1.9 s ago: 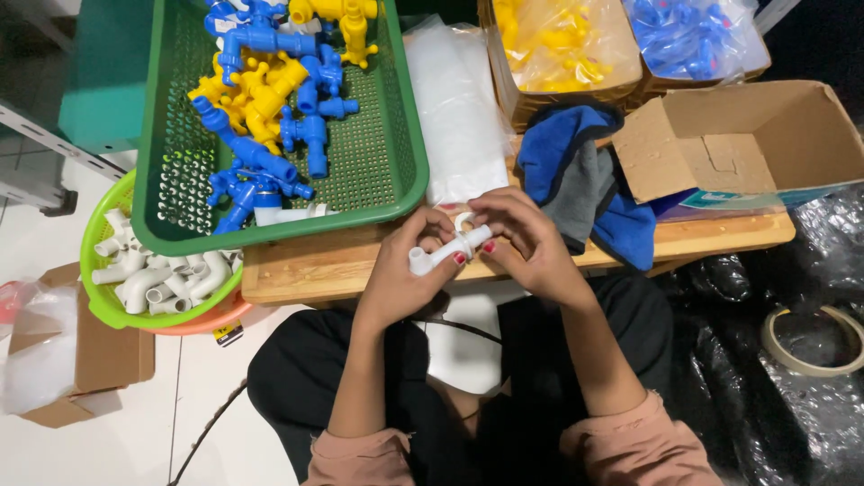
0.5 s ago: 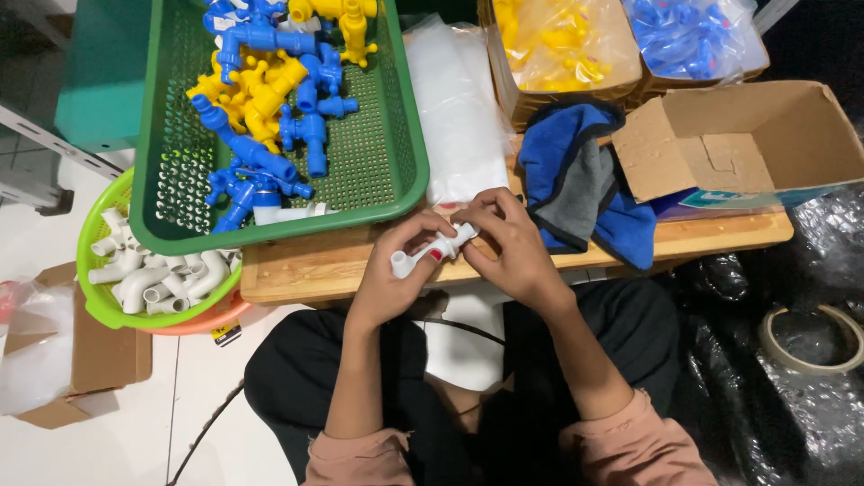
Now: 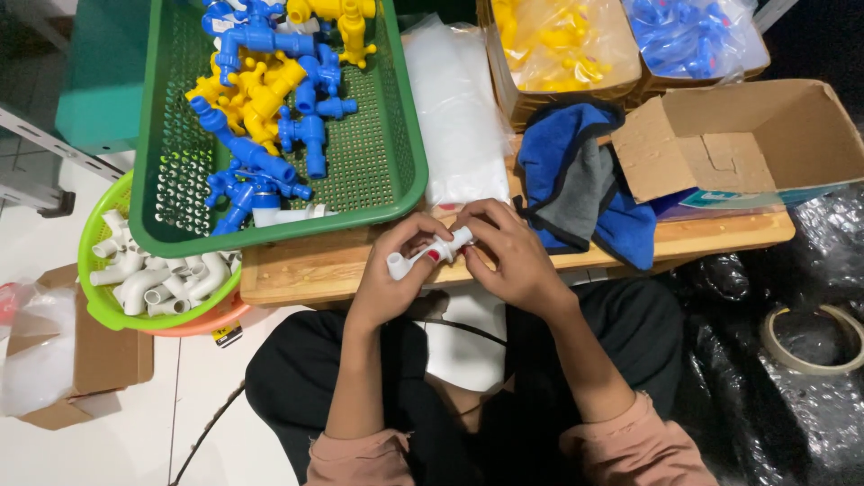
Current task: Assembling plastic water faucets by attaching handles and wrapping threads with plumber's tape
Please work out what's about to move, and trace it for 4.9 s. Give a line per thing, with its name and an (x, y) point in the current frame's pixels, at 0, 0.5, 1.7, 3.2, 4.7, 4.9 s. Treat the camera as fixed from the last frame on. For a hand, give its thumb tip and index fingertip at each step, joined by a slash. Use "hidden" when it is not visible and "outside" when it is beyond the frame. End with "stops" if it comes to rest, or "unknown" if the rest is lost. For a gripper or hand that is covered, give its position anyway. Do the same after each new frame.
white plastic nut: (471, 230) (477, 228) (472, 250) (467, 237) stops
left hand: (437, 254)/(450, 239) (441, 257)/(453, 242) (445, 264)/(459, 252) (438, 256)/(462, 232) (433, 253)/(458, 226) (434, 252)/(456, 222)
right hand: (467, 249)/(454, 231) (486, 229)/(457, 215) (479, 244)/(468, 228) (473, 249)/(464, 224) (479, 242)/(466, 213) (470, 244)/(456, 218)

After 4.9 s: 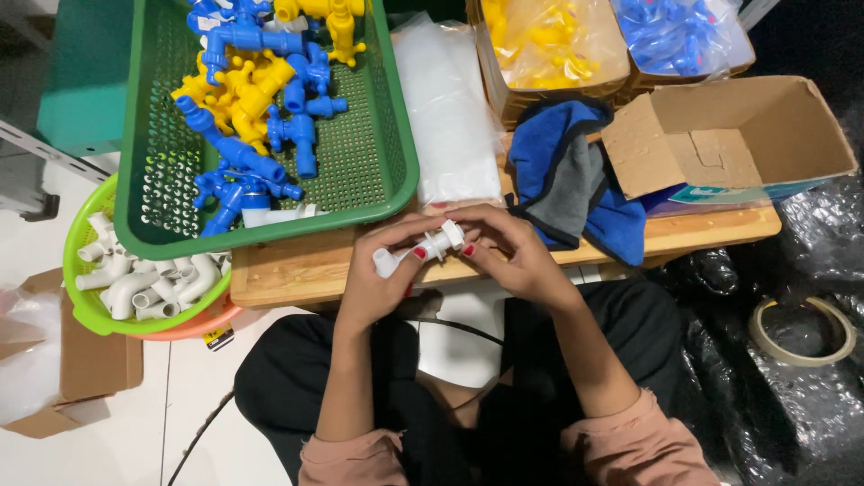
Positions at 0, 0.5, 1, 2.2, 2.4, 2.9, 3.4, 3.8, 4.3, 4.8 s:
white plastic faucet with red handle: (416, 251) (423, 261) (419, 252) (426, 264) stops
white plastic nut: (454, 235) (460, 248) (454, 235) (464, 255) stops
left hand: (426, 251)/(448, 221) (435, 262)/(455, 236) (429, 251)/(445, 223) (436, 267)/(449, 247) stops
right hand: (462, 242)/(448, 216) (460, 247)/(469, 255) (461, 247)/(448, 217) (465, 238)/(473, 262) (463, 258)/(458, 225) (458, 264)/(454, 231) (459, 273)/(455, 232) (455, 272)/(456, 223) (457, 263)/(454, 235) (458, 267)/(455, 240)

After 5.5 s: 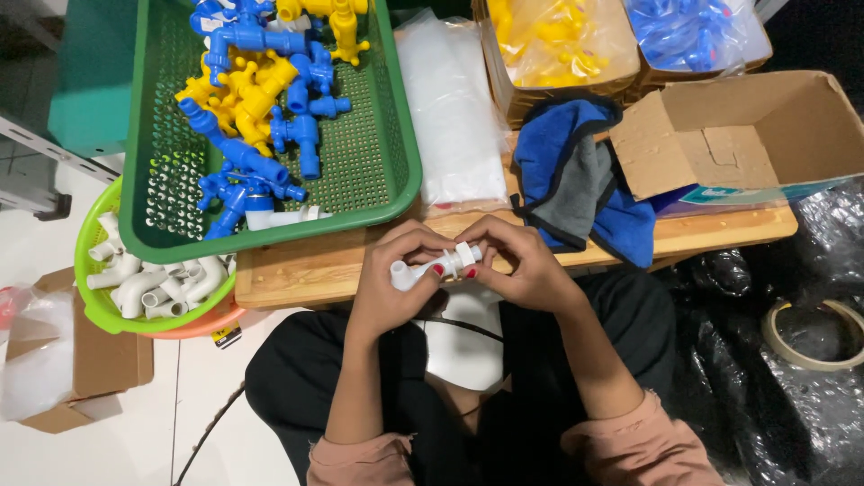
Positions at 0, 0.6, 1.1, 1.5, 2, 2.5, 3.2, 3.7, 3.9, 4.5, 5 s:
white plastic faucet with red handle: (432, 266) (431, 265) (433, 267) (431, 254) (434, 257) (435, 256) (435, 255) (429, 251) (429, 253) (446, 274) (465, 268)
white plastic nut: (466, 255) (463, 253) (464, 258) (462, 245) (466, 252) (465, 251) (465, 248) (455, 241) (461, 243) hidden hidden
left hand: (443, 268)/(450, 249) (440, 264)/(450, 243) (443, 270)/(450, 250) (438, 255)/(447, 231) (452, 260)/(453, 246) (452, 257)/(453, 247) (452, 258)/(446, 248) (444, 248)/(441, 250) (454, 255)/(435, 242) (455, 285)/(431, 255) (472, 286)/(458, 255)
right hand: (462, 268)/(461, 243) (464, 266)/(460, 239) (465, 260)/(465, 254) (467, 259)/(458, 230) (456, 272)/(461, 254) (467, 261)/(459, 220) (460, 247)/(469, 252) (459, 238)/(447, 235) (459, 264)/(443, 218) (434, 274)/(467, 257) (461, 270)/(489, 262)

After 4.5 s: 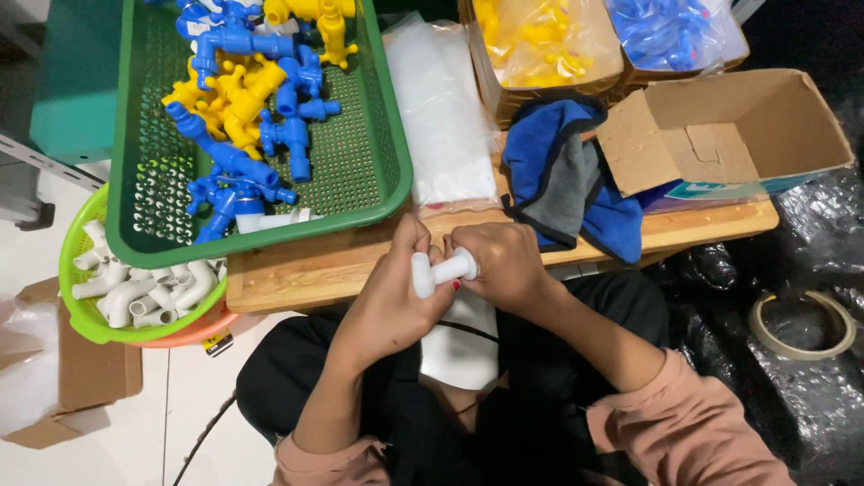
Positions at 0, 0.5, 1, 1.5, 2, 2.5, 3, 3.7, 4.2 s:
white plastic faucet with red handle: (441, 271) (461, 265) (449, 236) (449, 239) (449, 240) (449, 241) (477, 241) (555, 224) (575, 225)
white plastic nut: hidden hidden (475, 229) (477, 233) (476, 235) (476, 236) (515, 221) hidden hidden
left hand: (451, 282)/(427, 253) (468, 282)/(453, 252) (462, 250)/(443, 233) (461, 256)/(444, 235) (460, 256)/(443, 235) (462, 257)/(444, 234) (425, 214)/(464, 210) (461, 184)/(476, 158) (473, 178)/(487, 161)
right hand: (430, 272)/(462, 255) (456, 268)/(484, 260) (461, 256)/(454, 215) (466, 253)/(454, 219) (465, 252)/(455, 220) (459, 256)/(455, 221) (502, 231)/(493, 209) (530, 218)/(529, 202) (542, 213)/(539, 204)

